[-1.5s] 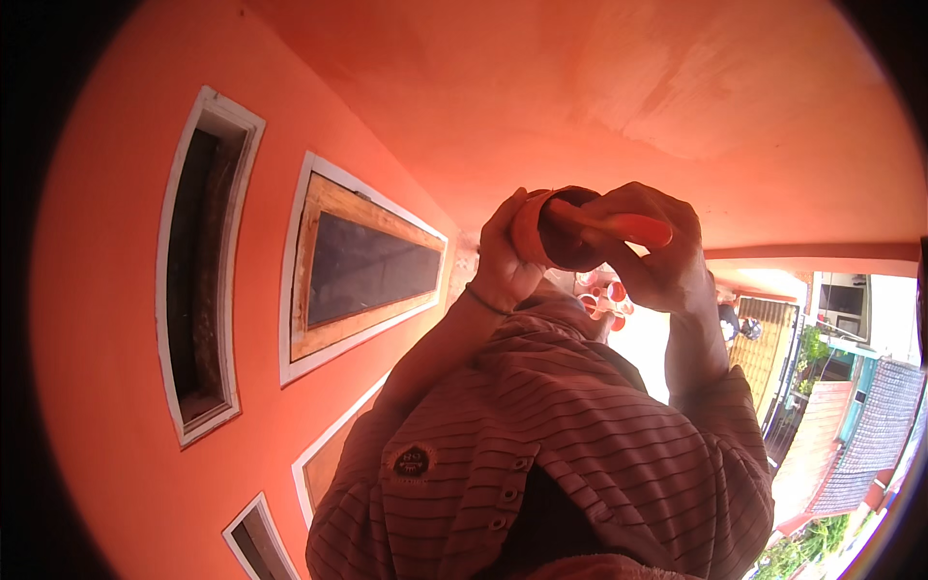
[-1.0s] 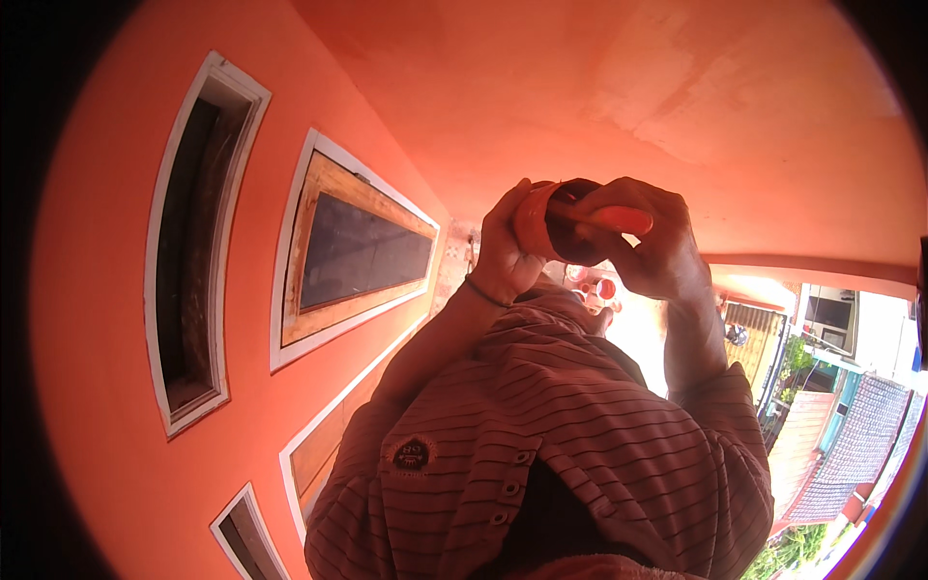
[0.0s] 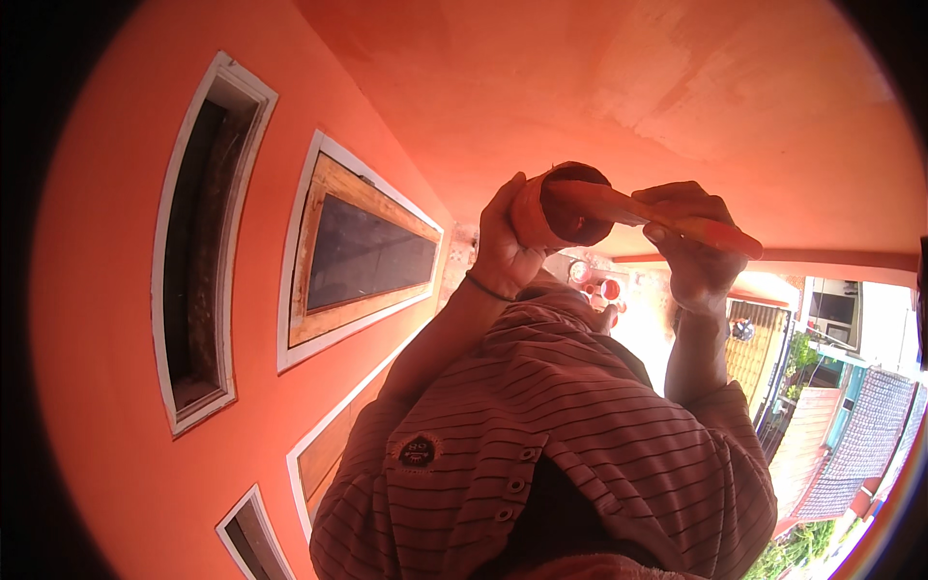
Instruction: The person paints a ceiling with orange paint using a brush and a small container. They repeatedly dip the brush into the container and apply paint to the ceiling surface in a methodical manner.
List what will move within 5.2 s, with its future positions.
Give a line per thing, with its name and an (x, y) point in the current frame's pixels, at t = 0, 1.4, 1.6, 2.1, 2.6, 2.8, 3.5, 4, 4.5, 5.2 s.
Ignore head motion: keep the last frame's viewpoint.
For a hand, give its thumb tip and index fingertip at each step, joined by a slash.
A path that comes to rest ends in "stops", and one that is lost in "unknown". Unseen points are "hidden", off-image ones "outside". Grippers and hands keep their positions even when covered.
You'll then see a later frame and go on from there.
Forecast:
small orange paint cup: (561, 207) (555, 205) (543, 200) (497, 211) (485, 218) (485, 216) (492, 221) (494, 227) (485, 235) (480, 233)
orange-handled paintbrush: (638, 213) (642, 199) (634, 199) hidden hidden hidden hidden (807, 166) (732, 208) (790, 208)
left hand: (515, 175)/(553, 170) (515, 176)/(549, 165) (516, 174)/(555, 171) (481, 188)/(518, 193) (468, 199)/(507, 202) (469, 198)/(508, 201) (475, 200)/(515, 205) (477, 205)/(514, 209) (474, 215)/(511, 210) (471, 215)/(507, 210)
right hand: (650, 225)/(664, 206) (679, 203)/(672, 195) (667, 204)/(664, 198) unknown

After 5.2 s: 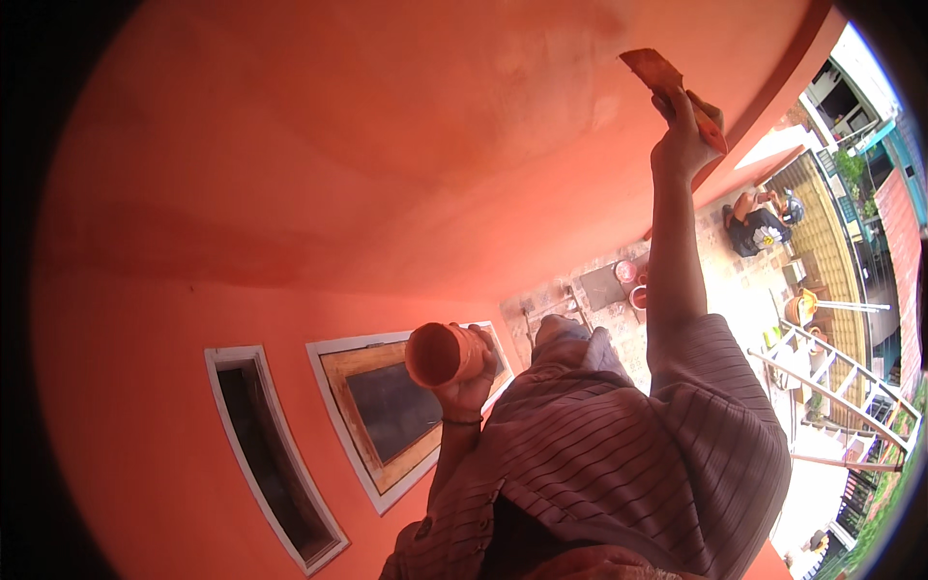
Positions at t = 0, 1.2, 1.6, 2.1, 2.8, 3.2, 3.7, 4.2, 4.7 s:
small orange paint cup: (442, 355) (448, 343) (442, 344) (441, 348) (435, 342) (438, 333) (438, 340) stops
orange-handled paintbrush: (676, 97) hidden hidden (672, 84) hidden hidden (664, 36) (643, 109) outside

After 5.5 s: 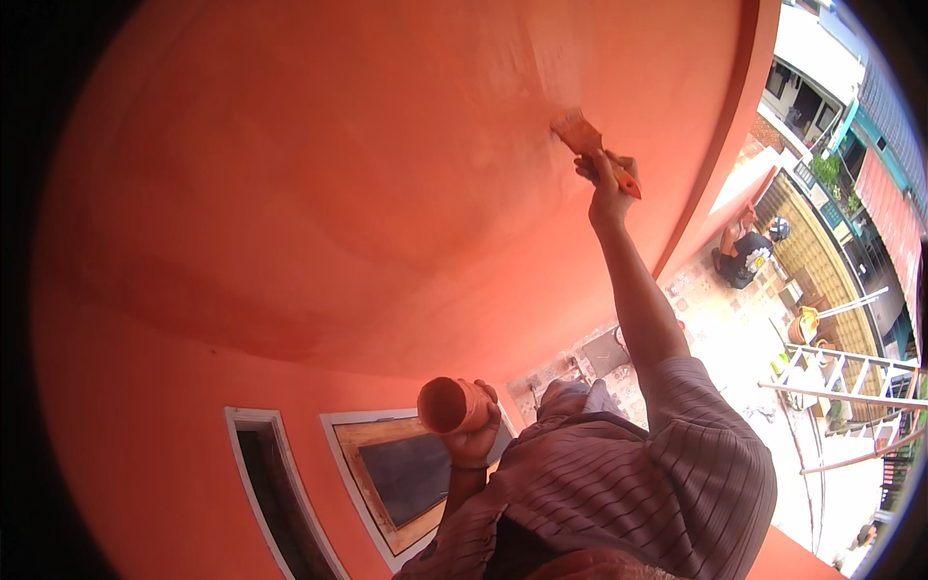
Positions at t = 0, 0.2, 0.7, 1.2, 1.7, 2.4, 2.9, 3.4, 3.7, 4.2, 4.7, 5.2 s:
small orange paint cup: (451, 406) (450, 407) (450, 409) (451, 399) (452, 401) (453, 410) (450, 421) (447, 426) (447, 423) (449, 425) (447, 421) (447, 417)
orange-handled paintbrush: (597, 154) (611, 205) outside (630, 56) (640, 119) hidden outside (576, 159) (594, 233) (574, 78) (613, 46) (606, 224)
left hand: (431, 401)/(458, 383) (434, 402)/(457, 384) (434, 406)/(456, 385) (433, 393)/(456, 374) (431, 399)/(455, 379) (432, 410)/(453, 389) (432, 420)/(450, 398) (431, 423)/(448, 398) (434, 418)/(451, 395) (432, 423)/(450, 397) (433, 417)/(449, 392) (434, 411)/(452, 390)
right hand: (601, 149)/(609, 154) (609, 192)/(616, 197) outside unknown

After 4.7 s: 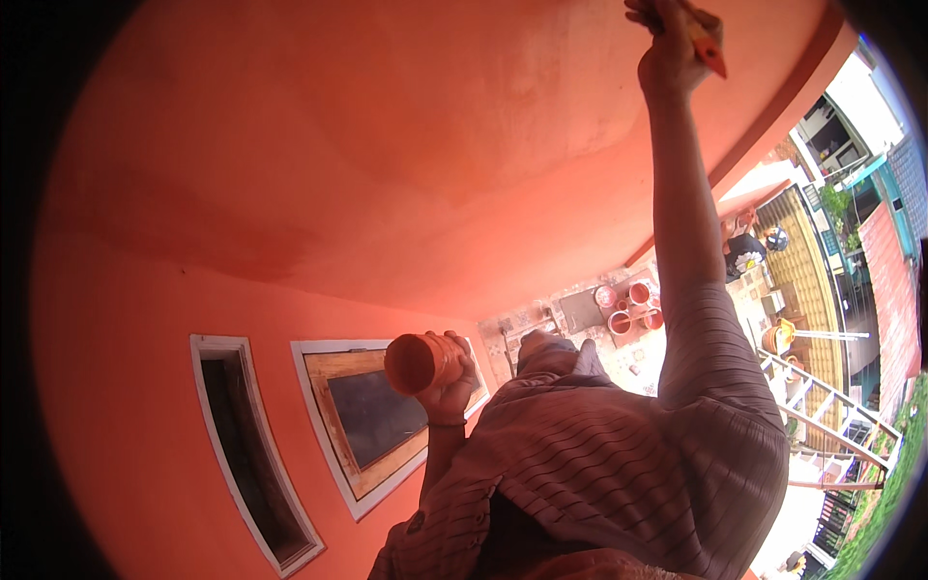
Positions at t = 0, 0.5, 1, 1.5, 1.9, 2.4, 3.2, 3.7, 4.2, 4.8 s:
orange-handled paintbrush: (683, 17) (619, 188) (604, 176) (588, 163) (612, 172) (630, 159) outside (584, 163) outside (562, 208)
right hand: outside/(678, 5) (618, 172)/(624, 179) outside (593, 164)/(601, 165) (613, 164)/(620, 167) (636, 156)/(644, 161) outside (587, 146)/(593, 153) outside (576, 226)/(567, 219)

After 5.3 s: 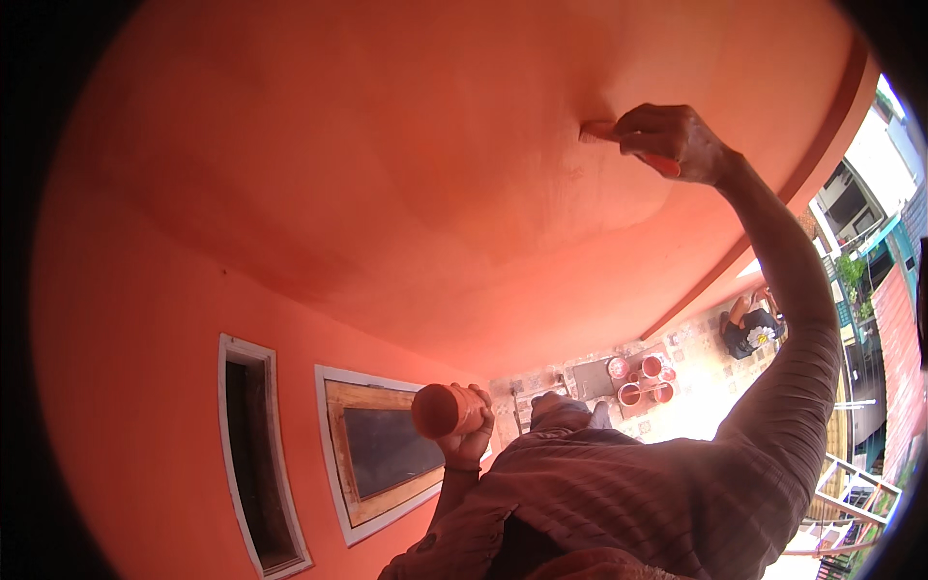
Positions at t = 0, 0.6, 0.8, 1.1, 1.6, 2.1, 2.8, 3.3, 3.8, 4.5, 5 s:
small orange paint cup: (445, 410) (442, 413) (443, 414) (438, 419) (436, 424) (437, 419) (437, 421) (430, 422) (436, 418) (442, 417) (465, 415)
orange-handled paintbrush: (628, 141) (722, 3) (582, 145) (573, 258) (590, 214) (631, 167) (626, 178) (595, 279) (656, 206) (604, 346) (560, 346)
left hand: (433, 404)/(452, 385) (430, 406)/(449, 387) (429, 408)/(448, 388) (425, 414)/(444, 393) (422, 420)/(441, 399) (423, 414)/(445, 392) (428, 412)/(448, 392) (423, 413)/(440, 394) (425, 410)/(446, 391) (429, 412)/(450, 398) (449, 410)/(466, 395)
right hand: (640, 151)/(636, 149) outside (595, 166)/(589, 165) (585, 273)/(582, 270) (598, 230)/(596, 230) (630, 189)/(624, 187) (628, 196)/(623, 197) (600, 295)/(597, 291) (647, 228)/(645, 224) (619, 332)/(606, 340) (569, 353)/(573, 348)

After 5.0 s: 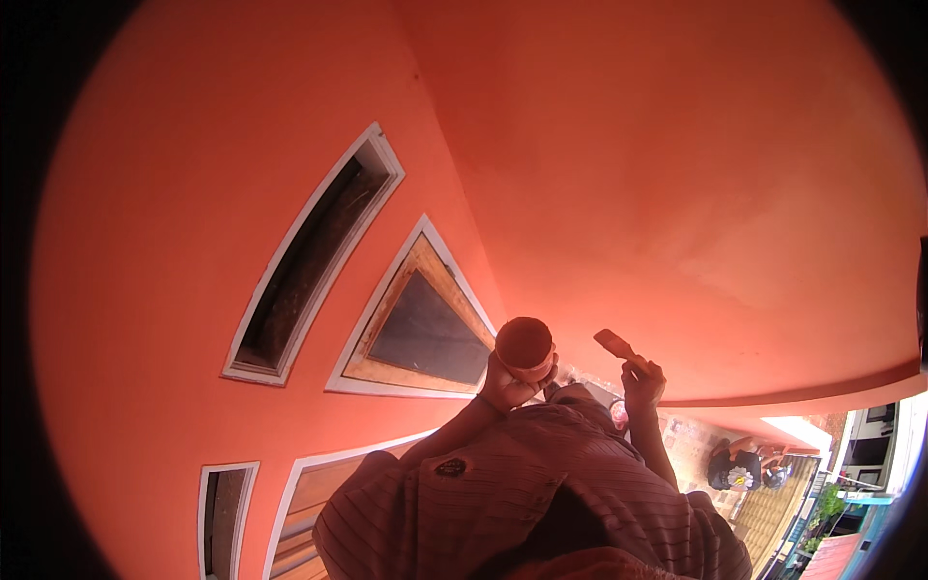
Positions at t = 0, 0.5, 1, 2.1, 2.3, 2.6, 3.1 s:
small orange paint cup: (525, 349) (501, 351) (503, 364) (545, 366) (555, 362) stops
orange-handled paintbrush: (626, 354) (605, 351) (566, 337) (554, 331) (560, 328) stops
left hand: (515, 335)/(539, 334) (487, 340)/(508, 332) (496, 350)/(510, 342) (502, 341)/(490, 338) (404, 324)/(378, 321) (351, 307)/(310, 304) (315, 309)/(294, 318)
right hand: (630, 365)/(635, 363) (619, 363)/(617, 362) (583, 355)/(569, 352) (556, 342)/(527, 342) (565, 345)/(539, 339) (567, 331)/(539, 334) (556, 335)/(537, 344)

